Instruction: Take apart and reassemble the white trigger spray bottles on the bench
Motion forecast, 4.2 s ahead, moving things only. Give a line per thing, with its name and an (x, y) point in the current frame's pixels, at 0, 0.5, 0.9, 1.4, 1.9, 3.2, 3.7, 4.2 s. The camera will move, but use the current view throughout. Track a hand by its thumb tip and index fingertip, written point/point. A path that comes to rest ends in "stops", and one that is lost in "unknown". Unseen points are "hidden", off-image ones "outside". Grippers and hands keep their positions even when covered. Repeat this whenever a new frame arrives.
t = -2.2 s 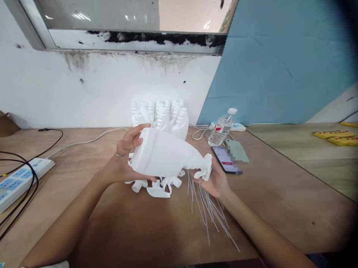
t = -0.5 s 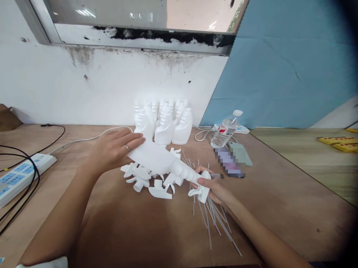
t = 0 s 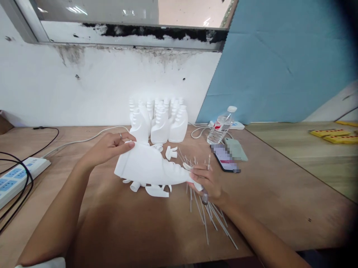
white plastic bottle: (131, 142) (118, 132) (110, 127) (122, 126) stops
white trigger spray head: (195, 179) (222, 162) (213, 161) (209, 162) (203, 162) (174, 202) (180, 226) (175, 200)
thin translucent dip tube: hidden (205, 134) (196, 139) (192, 145) (195, 140) (199, 176) (247, 139) (201, 149)
slim metal prying tool: (205, 197) (230, 179) (223, 173) (219, 172) (218, 172) (199, 193) (228, 167) (220, 166)
right hand: (190, 180)/(189, 179) (212, 162)/(225, 163) (205, 162)/(216, 158) (203, 162)/(210, 158) (201, 162)/(202, 156) (182, 191)/(182, 195) (215, 156)/(223, 167) (208, 159)/(220, 171)

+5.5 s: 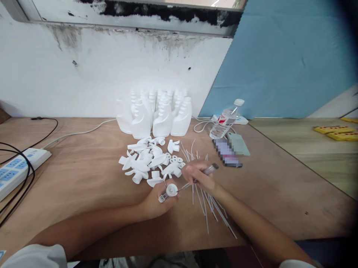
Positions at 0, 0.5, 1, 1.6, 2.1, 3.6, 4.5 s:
white trigger spray head: (169, 191) (171, 195) (170, 193) (168, 191) (165, 185) (169, 190) (172, 195)
slim metal prying tool: (200, 176) (201, 185) (201, 190) (203, 188) (200, 208) (207, 203) (206, 191)
small white gasket ring: (172, 190) (174, 194) (173, 192) (171, 189) (168, 183) (172, 188) (174, 194)
right hand: (187, 168)/(192, 187) (180, 195)/(197, 195) (178, 195)/(190, 202) (184, 186)/(181, 196) (179, 193)/(177, 198) (186, 191)/(189, 203) (187, 187)/(193, 201)

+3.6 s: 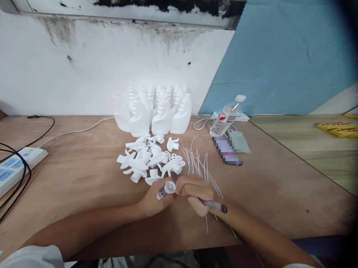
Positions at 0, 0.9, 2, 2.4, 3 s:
white trigger spray head: (167, 189) (170, 195) (163, 183) (164, 183) (170, 201)
slim metal prying tool: (206, 203) (205, 191) (195, 191) (201, 183) (202, 156)
small white gasket ring: (170, 187) (173, 193) (165, 181) (170, 173) (179, 159)
left hand: (178, 196)/(172, 194) (179, 202)/(175, 198) (175, 186)/(170, 185) (176, 187)/(171, 187) (179, 209)/(177, 206)
right hand: (184, 191)/(187, 203) (186, 187)/(192, 200) (179, 180)/(170, 183) (185, 171)/(177, 176) (192, 150)/(189, 153)

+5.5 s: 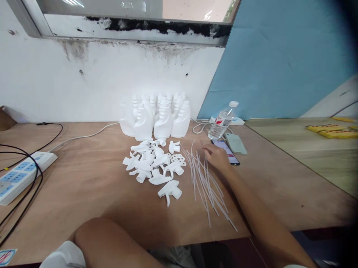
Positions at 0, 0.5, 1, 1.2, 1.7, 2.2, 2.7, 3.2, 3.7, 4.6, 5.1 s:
white trigger spray head: (169, 191) (169, 191) (169, 191) (176, 190) (169, 185) (167, 180) (166, 182) (166, 181) (166, 181) stops
thin translucent dip tube: hidden hidden hidden hidden hidden hidden hidden hidden hidden (197, 166) (202, 136)
small white gasket ring: hidden hidden hidden hidden (181, 161) (173, 171) (169, 176) hidden hidden hidden hidden
right hand: (206, 150)/(201, 148) (205, 150)/(199, 151) (201, 152)/(195, 154) (194, 156)/(187, 156) (182, 162)/(179, 162) (180, 171)/(173, 169) (174, 181)/(170, 179) (172, 178)/(171, 180) (191, 154)/(186, 154) (192, 152)/(194, 158) (199, 142)/(198, 140)

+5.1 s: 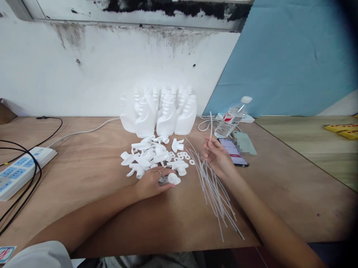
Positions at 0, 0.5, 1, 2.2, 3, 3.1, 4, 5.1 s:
white trigger spray head: (171, 179) (171, 179) (171, 181) (171, 180) (171, 180) (171, 180) (171, 181) (176, 165)
thin translucent dip tube: (211, 136) (189, 143) (187, 151) (182, 153) (201, 161) (201, 159) (199, 165) (124, 150)
left hand: (174, 186)/(175, 173) (174, 186)/(173, 175) (174, 186)/(174, 175) (174, 187)/(173, 176) (174, 187)/(176, 176) (174, 187)/(175, 176) (175, 187)/(174, 176) (169, 169)/(170, 153)
right hand: (207, 143)/(206, 140) (184, 153)/(184, 162) (184, 158)/(186, 171) (180, 157)/(178, 169) (177, 172)/(177, 177) (177, 171)/(176, 176) (174, 175)/(173, 180) (181, 167)/(182, 163)

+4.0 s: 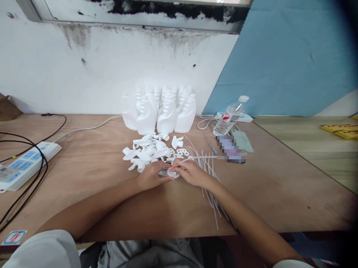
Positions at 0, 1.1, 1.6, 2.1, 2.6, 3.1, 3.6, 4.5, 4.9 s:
white plastic bottle: (129, 113) (129, 113) (129, 113) (129, 113) (115, 121) (119, 136) (124, 137) (168, 132) (180, 168)
white trigger spray head: (171, 173) (175, 158) (202, 141) (204, 140) (207, 137) (212, 135) (209, 136) (235, 129) (218, 118)
thin translucent dip tube: (197, 158) (127, 143) (180, 135) (181, 137) (182, 134) (182, 133) (178, 136) hidden hidden
left hand: (174, 179)/(174, 170) (169, 161)/(170, 147) unknown
right hand: (173, 167)/(173, 172) (180, 160)/(182, 156) (207, 139)/(208, 141) (208, 138)/(209, 138) (212, 137)/(213, 135) (218, 134)/(218, 133) (214, 136)/(216, 133) (220, 132)/(223, 127) (205, 126)/(197, 125)

